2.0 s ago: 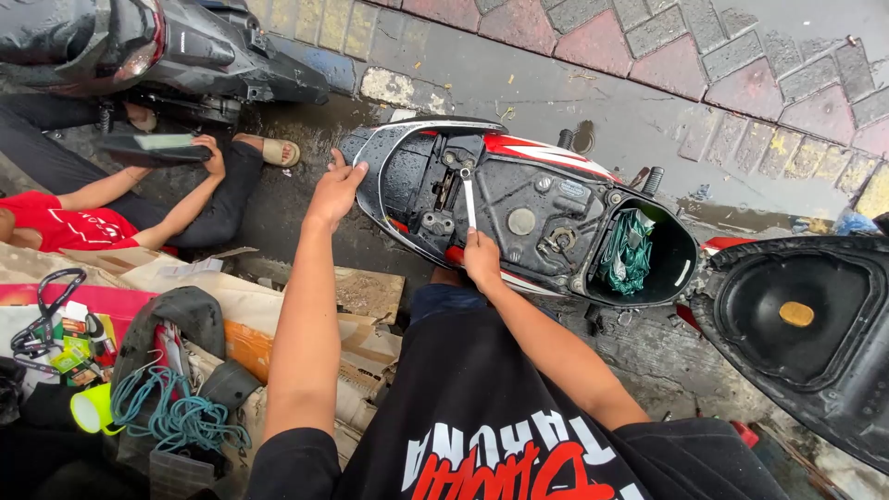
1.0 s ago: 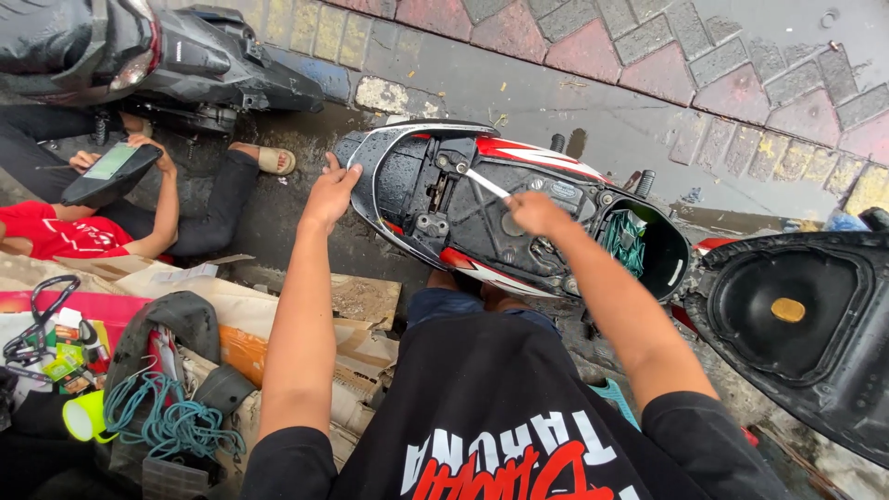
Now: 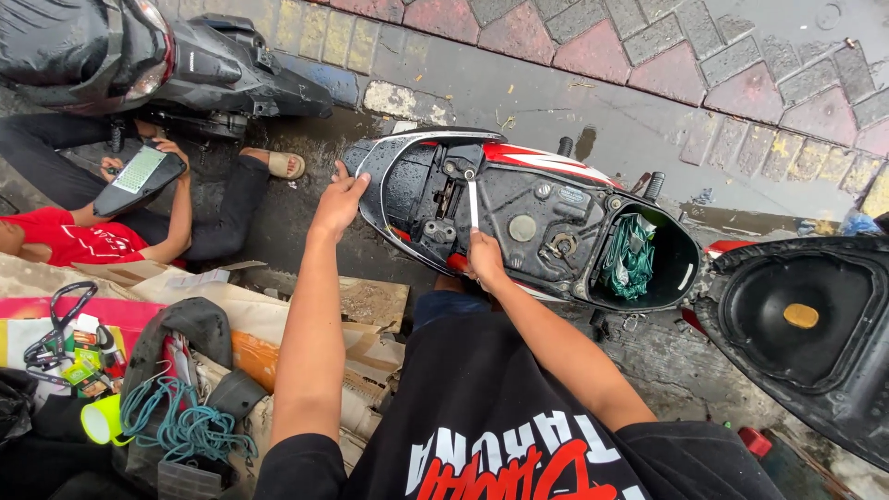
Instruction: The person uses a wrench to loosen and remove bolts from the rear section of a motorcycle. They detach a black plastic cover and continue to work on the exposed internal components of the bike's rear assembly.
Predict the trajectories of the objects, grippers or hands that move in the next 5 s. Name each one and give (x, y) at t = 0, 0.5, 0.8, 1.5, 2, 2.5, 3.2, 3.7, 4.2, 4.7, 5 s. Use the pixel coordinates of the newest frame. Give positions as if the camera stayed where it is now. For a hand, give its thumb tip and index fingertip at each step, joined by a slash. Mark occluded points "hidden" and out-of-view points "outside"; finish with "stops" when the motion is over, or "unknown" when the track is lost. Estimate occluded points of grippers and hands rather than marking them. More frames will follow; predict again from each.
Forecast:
silver ring wrench: (474, 206) (499, 184) (500, 181) (471, 206) (497, 193) (486, 206) (466, 218) (500, 228) (582, 295) (577, 304) (551, 284)
left hand: (367, 175)/(359, 176) (367, 176)/(359, 177) (367, 177)/(359, 179) (367, 176)/(357, 179) (367, 176)/(359, 179) (368, 175)/(360, 179) (368, 176)/(358, 178) (391, 185)/(385, 166) (460, 160)/(458, 147) (459, 173)/(467, 165) (469, 171)/(475, 164)
right hand: (476, 231)/(468, 251) (524, 199)/(527, 213) (527, 185)/(538, 197) (471, 234)/(466, 243) (519, 208)/(519, 224) (491, 229)/(487, 242) (468, 244)/(467, 252) (502, 255)/(491, 273) (580, 321)/(574, 337) (582, 328)/(571, 343) (559, 310)/(556, 328)

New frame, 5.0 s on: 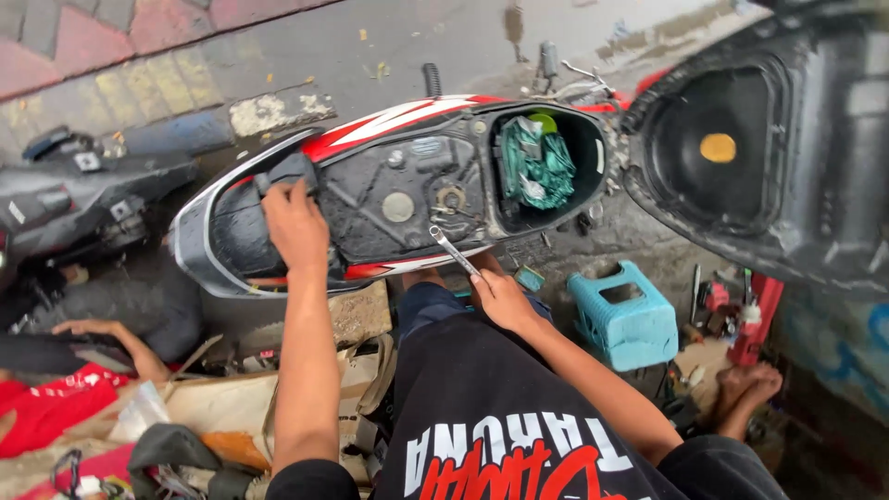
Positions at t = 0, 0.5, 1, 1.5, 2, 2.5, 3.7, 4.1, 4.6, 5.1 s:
silver ring wrench: (457, 254) (426, 237) (390, 234) (382, 218) (341, 218) (336, 220) (313, 214) (328, 151) (293, 173) (293, 172)
left hand: (302, 196)/(302, 187) (297, 201)/(306, 196) (312, 196)/(313, 192) (286, 195)/(282, 185) (189, 236)/(179, 224) (191, 232)/(172, 225) (205, 228)/(190, 229) (202, 229)/(184, 227) (201, 241)/(180, 230) (202, 242)/(178, 229)
right hand: (475, 277)/(483, 294) (444, 259)/(453, 277) (410, 255)/(422, 275) (399, 241)/(402, 265) (352, 242)/(361, 256) (355, 244)/(354, 253) (349, 240)/(312, 212) (338, 182)/(345, 159) (309, 201)/(323, 198) (317, 195)/(323, 189)

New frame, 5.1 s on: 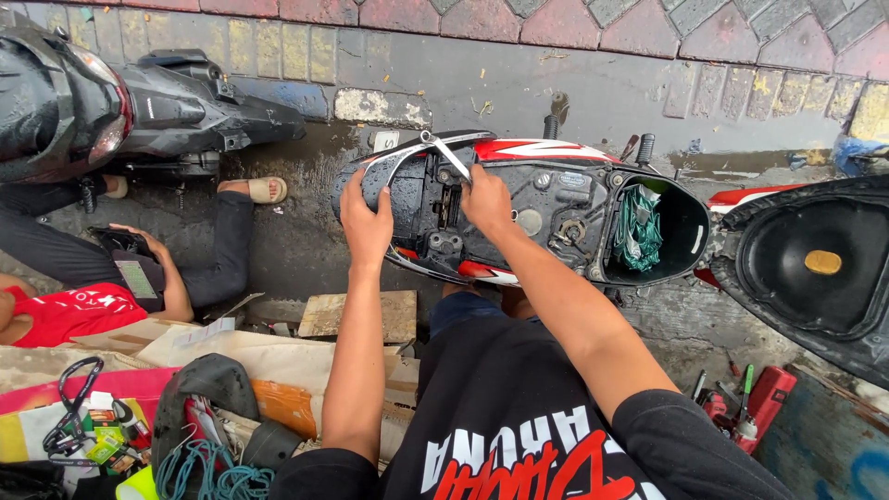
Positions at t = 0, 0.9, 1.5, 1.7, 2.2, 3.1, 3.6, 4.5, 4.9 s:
silver ring wrench: (451, 157) (469, 152) (463, 154) (471, 155) (469, 154) (473, 152) (475, 152) (472, 151) (510, 157)
right hand: (464, 184)/(470, 181) (460, 183)/(474, 184) (464, 186)/(471, 181) (460, 185)/(472, 184) (467, 186)/(471, 180) (459, 182)/(471, 183) (464, 185)/(471, 182) (468, 184)/(468, 177) (492, 189)/(498, 186)

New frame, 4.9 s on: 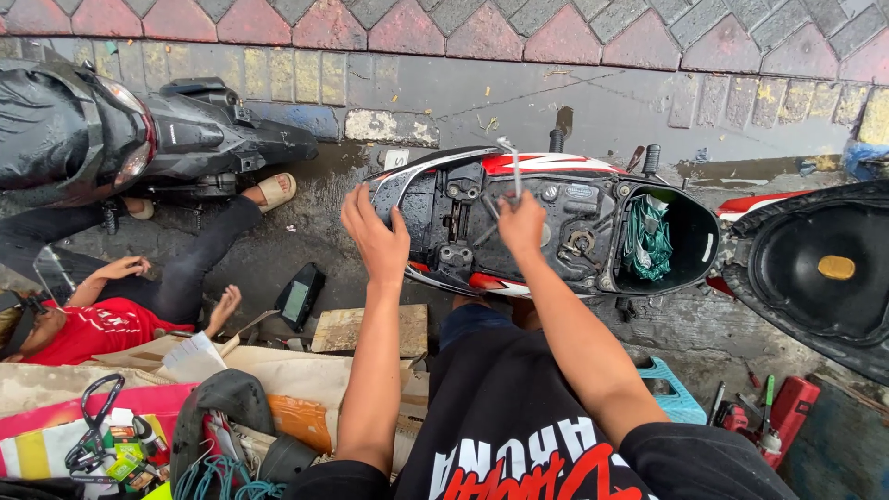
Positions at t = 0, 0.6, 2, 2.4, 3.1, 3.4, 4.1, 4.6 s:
silver ring wrench: (517, 172) (608, 213) (646, 259) (631, 258) (621, 261) (617, 257) stops
left hand: (392, 209)/(372, 186) (455, 199)/(460, 194) (452, 193)/(451, 194) stops
right hand: (499, 203)/(505, 200) (585, 233)/(585, 236) (635, 284)/(631, 280) (621, 283)/(617, 281) (611, 286)/(607, 282) (606, 284)/(603, 280) stops

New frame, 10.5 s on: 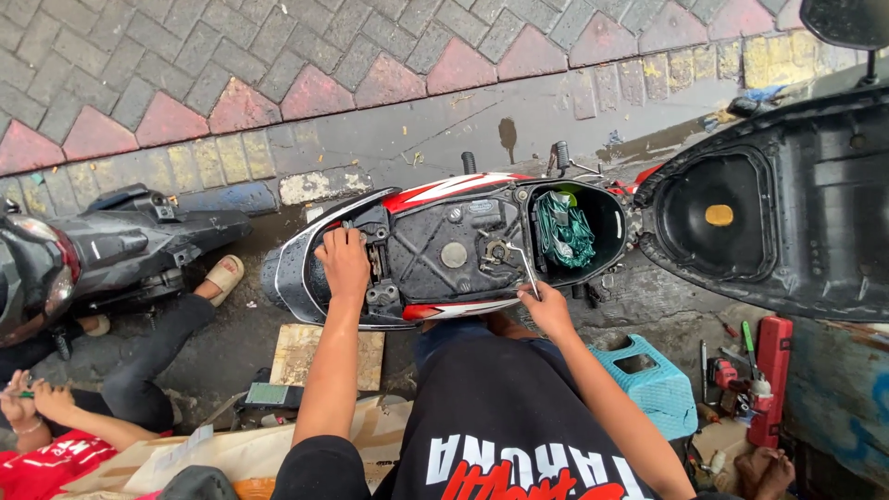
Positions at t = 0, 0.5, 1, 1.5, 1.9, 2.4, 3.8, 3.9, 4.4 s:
silver ring wrench: (528, 269) (535, 274) (526, 270) (486, 262) (458, 267) (461, 265) (478, 260) stops
right hand: (521, 296)/(519, 293) (527, 301)/(528, 296) (521, 298)/(521, 293) (486, 289)/(486, 284) (460, 294)/(460, 288) (462, 294)/(461, 288) (475, 288)/(475, 283) stops

